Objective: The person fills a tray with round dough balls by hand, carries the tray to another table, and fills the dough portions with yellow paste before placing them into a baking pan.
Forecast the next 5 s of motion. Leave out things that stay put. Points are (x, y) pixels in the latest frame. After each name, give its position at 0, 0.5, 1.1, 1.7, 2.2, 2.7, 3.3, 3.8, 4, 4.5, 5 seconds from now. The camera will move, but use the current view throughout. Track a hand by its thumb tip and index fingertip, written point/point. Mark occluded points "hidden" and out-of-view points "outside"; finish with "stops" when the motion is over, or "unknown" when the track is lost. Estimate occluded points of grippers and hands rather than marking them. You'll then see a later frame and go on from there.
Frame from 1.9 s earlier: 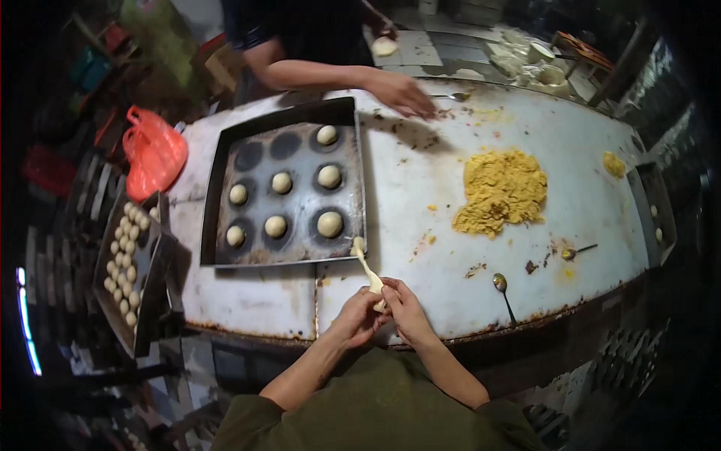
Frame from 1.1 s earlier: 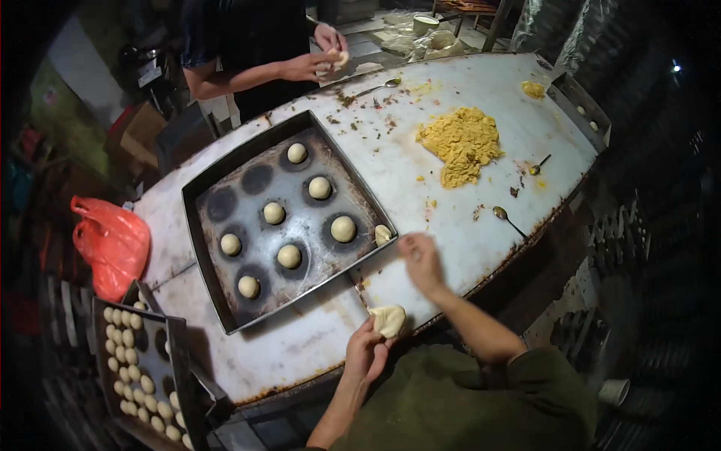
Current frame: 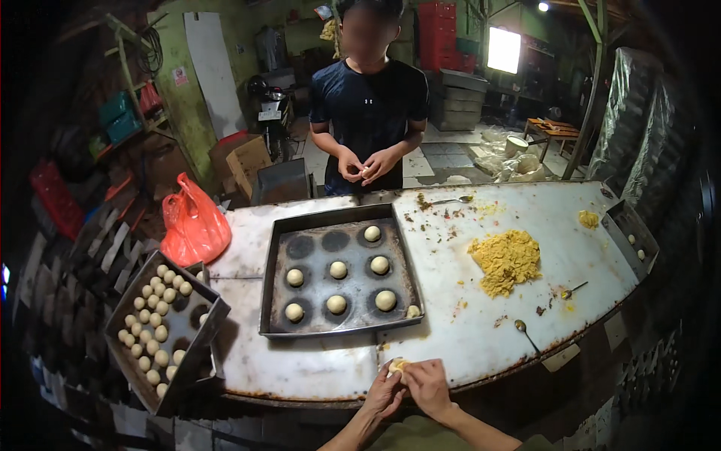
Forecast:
pale dough ball: (398, 369) (381, 393) (445, 382) (496, 367) (475, 356) (318, 237) (310, 237) stops
pale dough ball: hidden hidden hidden hidden (299, 356) (288, 396) (311, 415) (187, 439) outside outside outside
square metal baking pan: hidden hidden hidden hidden hidden hidden hidden (26, 296) (26, 296) (25, 306) (100, 354)
left hand: (397, 370)/(397, 359) (383, 396)/(382, 379) (453, 321)/(442, 308) (423, 313)/(413, 309) (280, 348)/(308, 342) (291, 394)/(284, 383) (315, 416)/(306, 399) outside/(184, 430) outside outside (222, 449)/(227, 450)
right hand: (407, 375)/(408, 367) (386, 396)/(391, 391) (464, 330)/(464, 331) (489, 361)/(491, 358) (465, 350)/(462, 345) (300, 238)/(307, 228) (303, 361)/(297, 369) (178, 442)/(163, 425) (38, 312)/(46, 306) unknown

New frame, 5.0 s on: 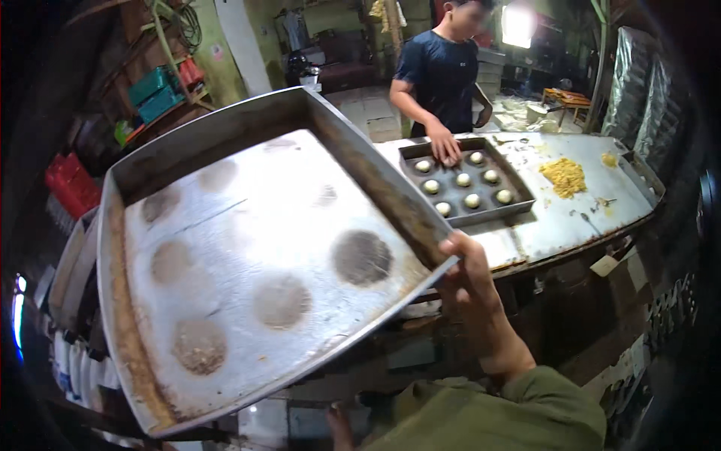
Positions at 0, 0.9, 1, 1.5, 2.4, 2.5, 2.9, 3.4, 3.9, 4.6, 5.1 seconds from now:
pale dough ball: (383, 401) (464, 325) (473, 299) (490, 277) (509, 303) (524, 297) (540, 269) (563, 212) (538, 254) (529, 263) (551, 235)
square metal baking pan: (265, 259) (475, 172) (470, 178) stops
left hand: (336, 401)/(340, 401) (463, 324)/(466, 321) (474, 302)/(479, 298) (491, 283)/(496, 277) (507, 304)/(507, 298) (519, 302)/(521, 294) (540, 277)/(536, 268) (564, 209)/(558, 205) (539, 261)/(535, 247) (526, 256)/(530, 258) (553, 230)/(550, 215)
right hand: (447, 246)/(436, 243) (520, 222)/(522, 215) (513, 232)/(521, 221) (529, 213)/(531, 215) (557, 230)/(556, 229) (563, 216)/(563, 216) (567, 204)/(566, 202) (579, 204)/(575, 201) (543, 247)/(537, 240) (533, 252)/(531, 254) (552, 221)/(546, 222)

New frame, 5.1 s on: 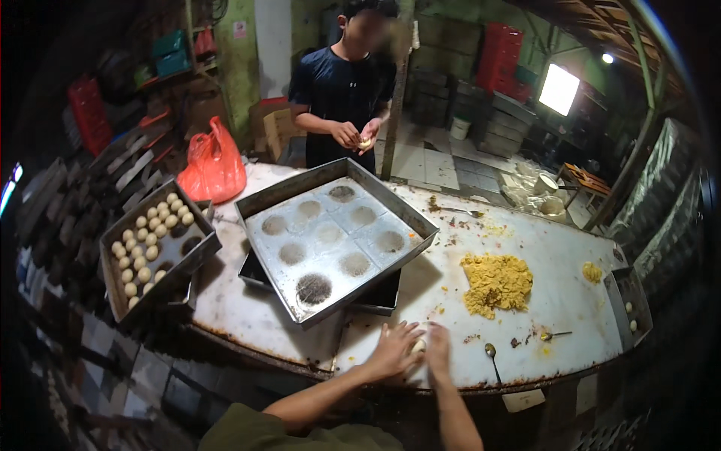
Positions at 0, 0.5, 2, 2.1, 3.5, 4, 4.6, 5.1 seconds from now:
pale dough ball: (418, 347) hidden (309, 282) stops
pale dough ball: hidden hidden (378, 377) (370, 385) (321, 373) (406, 359) (403, 346) (420, 366)
pinch of yellow paste: hidden hidden hidden hidden (320, 371) (412, 361) hidden hidden
left hand: (414, 346)/(418, 326) (191, 265)/(199, 260) (375, 374)/(383, 362) (374, 382)/(378, 373) (312, 362)/(326, 348) (400, 345)/(401, 332) (407, 347)/(393, 310) (176, 279)/(167, 266)
right hand: (434, 330)/(428, 326) (405, 343)/(408, 346) (457, 309)/(465, 300) (488, 311)/(495, 305) (328, 365)/(334, 359) (421, 353)/(424, 343) (412, 331)/(412, 330) (412, 344)/(415, 343)

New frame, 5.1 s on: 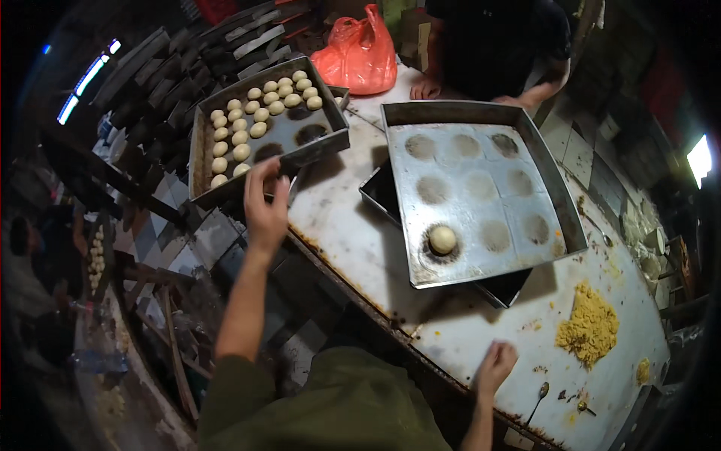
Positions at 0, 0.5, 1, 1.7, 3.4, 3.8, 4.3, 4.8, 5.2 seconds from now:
pale dough ball: (486, 371) (485, 396) (497, 237) stops
pale dough ball: hidden hidden (292, 193) (450, 384) (481, 350) (513, 327) (560, 285) (606, 229) (540, 230)
pale dough ball: hidden hidden hidden hidden hidden hidden hidden (232, 124) (428, 362)
left hand: (284, 177)/(276, 158) (264, 136)/(269, 131) (269, 188)/(300, 167) (457, 382)/(466, 376) (483, 359)/(510, 330) (340, 180)/(350, 180) (270, 125)/(268, 119) (220, 114)/(241, 105) (424, 365)/(449, 353)
right hand: (492, 345)/(495, 344) (485, 394)/(492, 391) (509, 228)/(520, 223) (567, 335)/(573, 331) (489, 343)/(489, 344) (506, 339)/(507, 344) (483, 376)/(493, 373) (606, 222)/(614, 218) (565, 316)/(573, 307)

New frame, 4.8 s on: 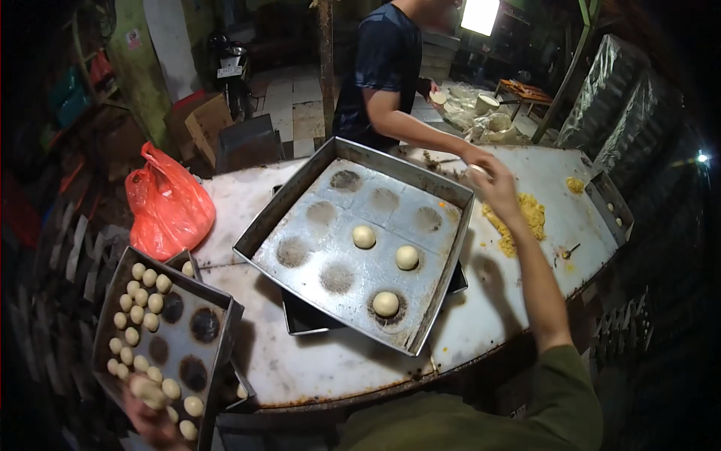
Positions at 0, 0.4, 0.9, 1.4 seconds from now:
pale dough ball: (478, 173) (426, 218) stops
pale dough ball: (149, 391) (466, 377) (496, 359) (462, 343)
left hand: (133, 393)/(134, 366) (468, 382)/(468, 357) (496, 354)/(495, 348) (463, 351)/(456, 333)
right hand: (473, 168)/(475, 157) (511, 260)/(509, 248) (512, 234)/(513, 227) (510, 276)/(503, 274)

